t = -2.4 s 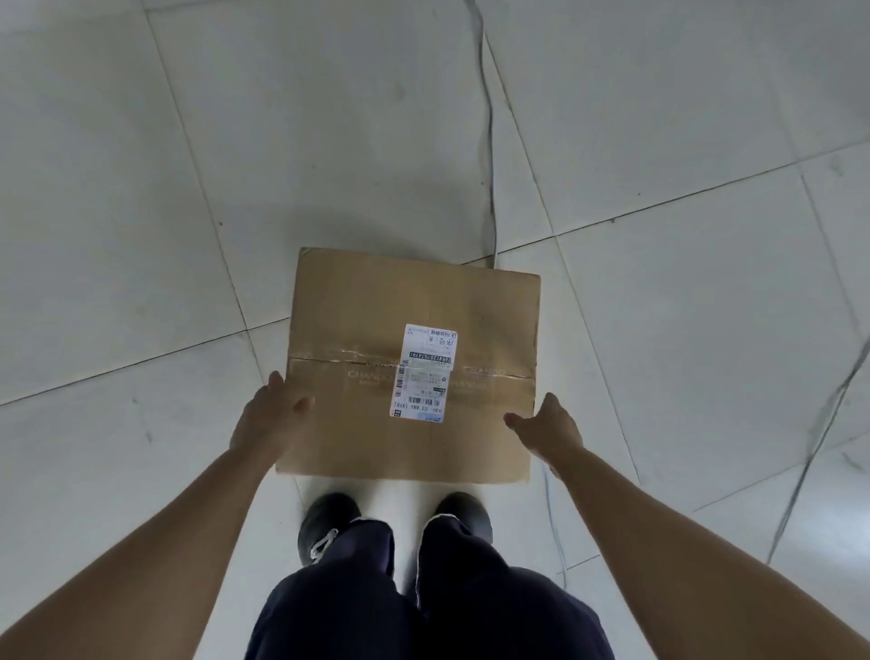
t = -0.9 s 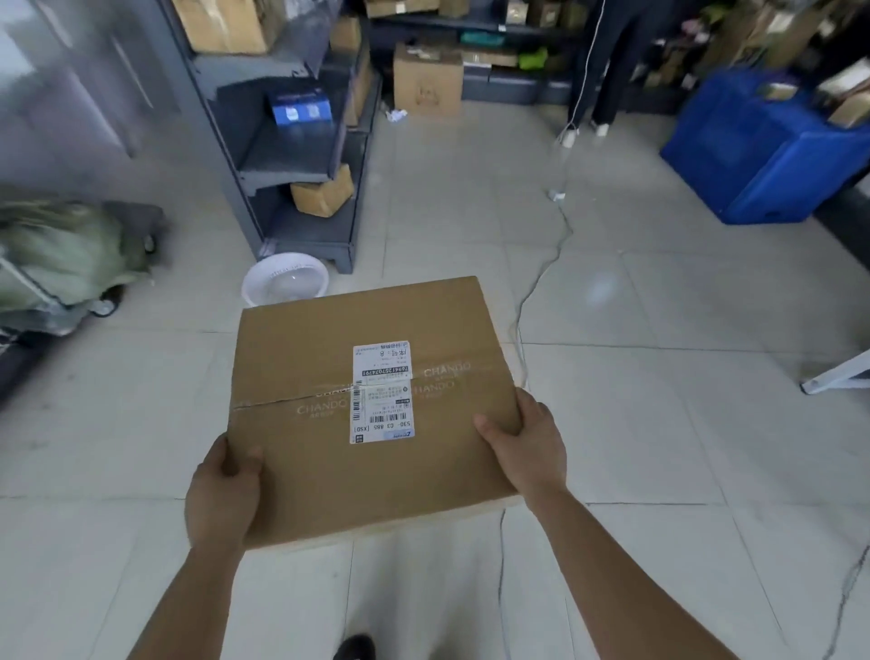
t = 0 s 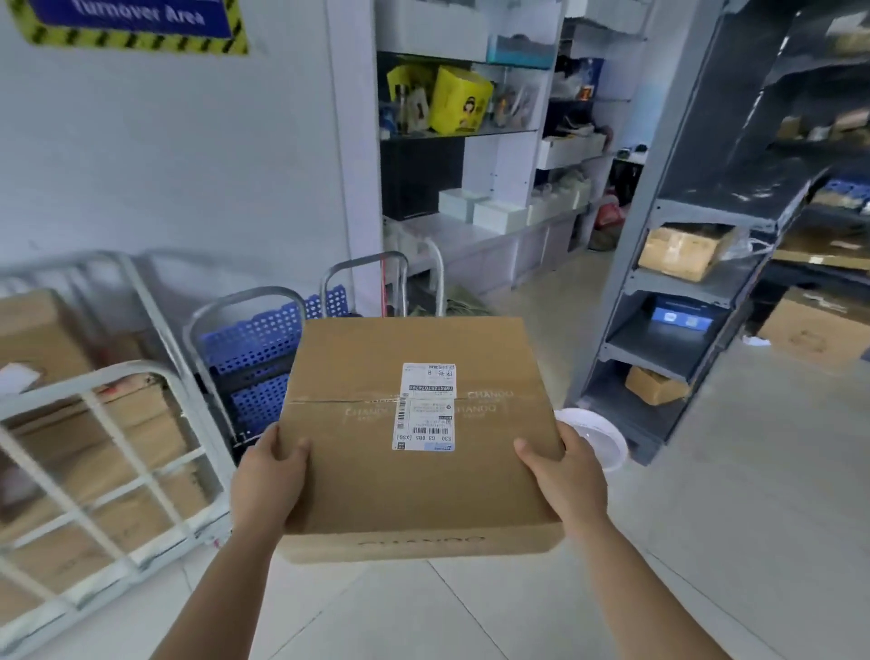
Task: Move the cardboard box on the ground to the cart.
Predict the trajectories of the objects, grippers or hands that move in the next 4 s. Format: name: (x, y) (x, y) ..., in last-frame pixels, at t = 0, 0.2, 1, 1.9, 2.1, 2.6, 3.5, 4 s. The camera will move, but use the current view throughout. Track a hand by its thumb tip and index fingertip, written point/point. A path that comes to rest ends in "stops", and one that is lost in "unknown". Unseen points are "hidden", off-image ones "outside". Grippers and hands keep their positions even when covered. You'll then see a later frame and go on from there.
CHANDO cardboard box: (419, 429) (350, 396) (160, 311) outside outside outside (48, 401) (57, 413)
left hand: (303, 434)/(278, 418) (228, 411)/(198, 402) (13, 354)/outside outside outside outside outside outside
right hand: (516, 436)/(532, 423) (441, 390)/(458, 379) (248, 286)/(266, 281) (78, 252)/(96, 250) (66, 254)/(87, 255) (68, 302)/(85, 301) (109, 383)/(129, 374) (122, 402)/(133, 376)

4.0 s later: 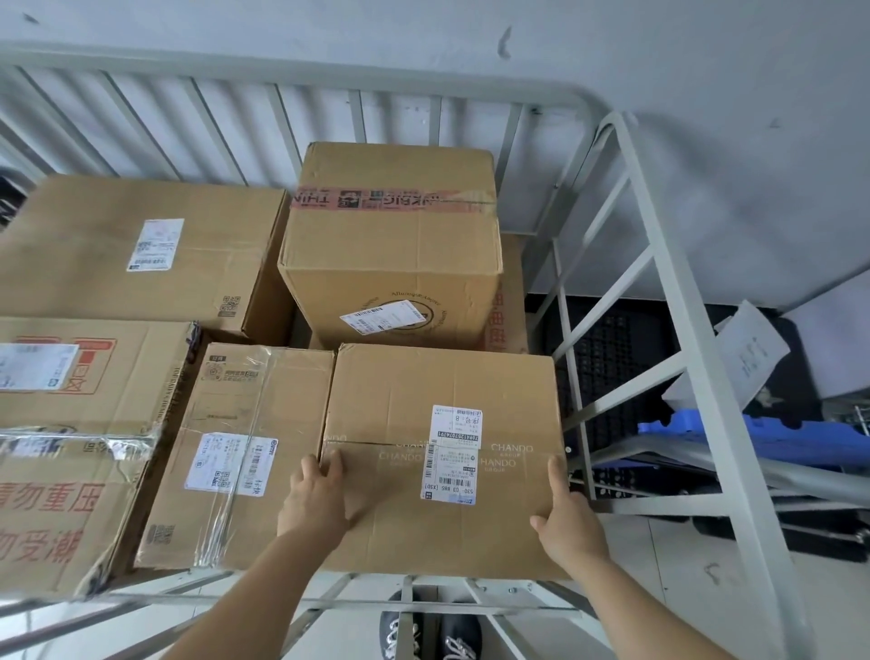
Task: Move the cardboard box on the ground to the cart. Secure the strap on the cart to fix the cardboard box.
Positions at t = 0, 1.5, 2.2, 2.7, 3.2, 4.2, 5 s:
right hand: (535, 512)/(561, 450) outside outside outside outside outside outside

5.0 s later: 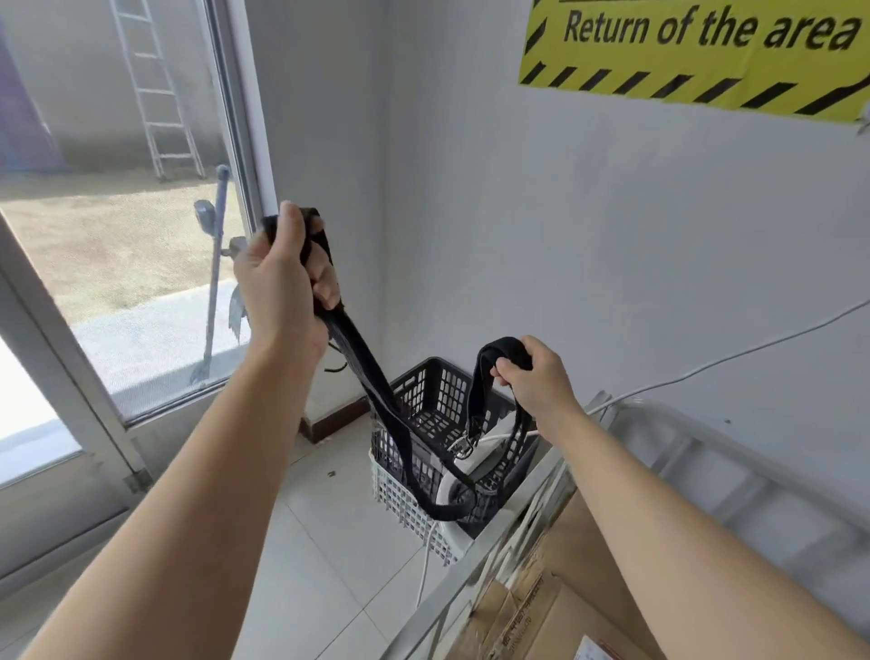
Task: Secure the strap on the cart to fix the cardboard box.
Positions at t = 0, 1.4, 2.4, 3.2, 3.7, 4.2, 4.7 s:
black strap with hooks: (370, 374) (376, 497) (560, 423) outside outside outside outside
black strap with hooks: (496, 374) (436, 532) (448, 533) stops
left hand: (294, 207)/(323, 232) (361, 330)/(391, 352) (482, 424)/(512, 407) outside outside outside outside
right hand: (505, 360)/(499, 360) (448, 505)/(451, 501) (825, 646)/outside unknown

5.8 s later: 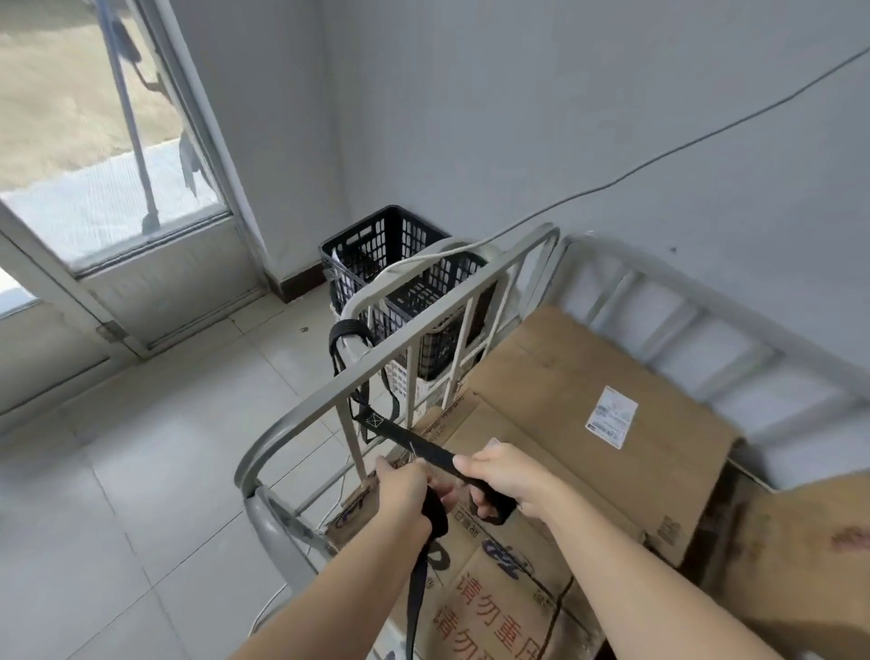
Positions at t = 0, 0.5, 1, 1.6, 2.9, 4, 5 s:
black strap with hooks: (442, 490) (751, 649) outside outside hidden outside outside
left hand: (415, 463)/(419, 456) (706, 588)/(749, 626) outside unknown
right hand: (455, 460)/(468, 486) outside outside unknown

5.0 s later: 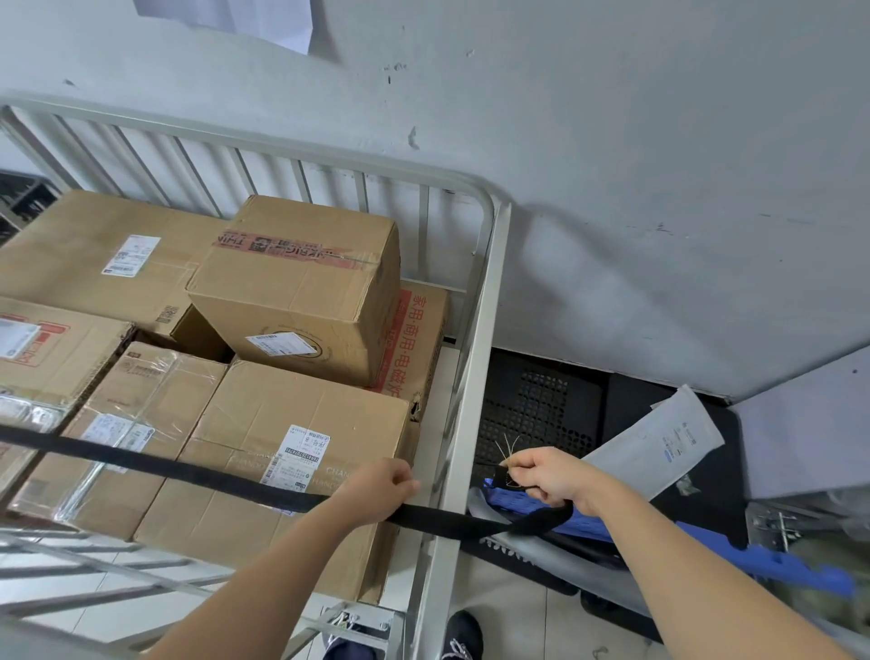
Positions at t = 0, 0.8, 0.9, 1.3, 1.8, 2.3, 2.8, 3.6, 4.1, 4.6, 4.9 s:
black strap with hooks: (319, 505) (370, 522) (369, 520) (364, 499) (369, 463) (358, 470) (344, 484) (303, 213) (323, 214) (311, 220) (378, 285)
left hand: (418, 481)/(410, 495) (416, 466)/(414, 479) (405, 454)/(405, 467) (297, 372)/(301, 381) (209, 329)/(220, 339) (119, 288)/(126, 294) (177, 251)/(182, 255) (214, 171)/(211, 173) (250, 181)/(235, 180) (239, 187)/(221, 184) (241, 189)/(240, 190)
right hand: (513, 472)/(498, 471) (491, 475)/(493, 481) (494, 471)/(499, 479) (496, 422)/(493, 442) (303, 378)/(310, 375) (179, 326)/(166, 337) (174, 250)/(159, 264) (215, 174)/(201, 179) (251, 187)/(247, 189) (246, 189)/(238, 190) (249, 195)/(255, 196)

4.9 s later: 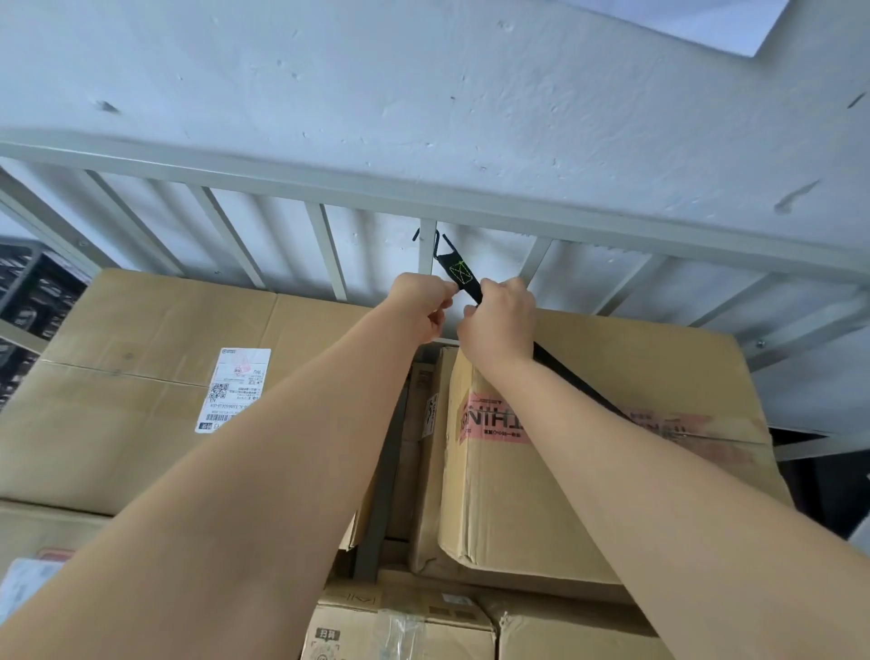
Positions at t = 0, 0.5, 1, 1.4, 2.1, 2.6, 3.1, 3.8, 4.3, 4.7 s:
black strap with hooks: (557, 367) outside stops
left hand: (455, 293)/(452, 294) (438, 346)/(439, 352) (368, 501)/(362, 464) outside unknown
right hand: (478, 307)/(479, 303) (493, 372)/(504, 321) (539, 554)/(558, 482) outside unknown

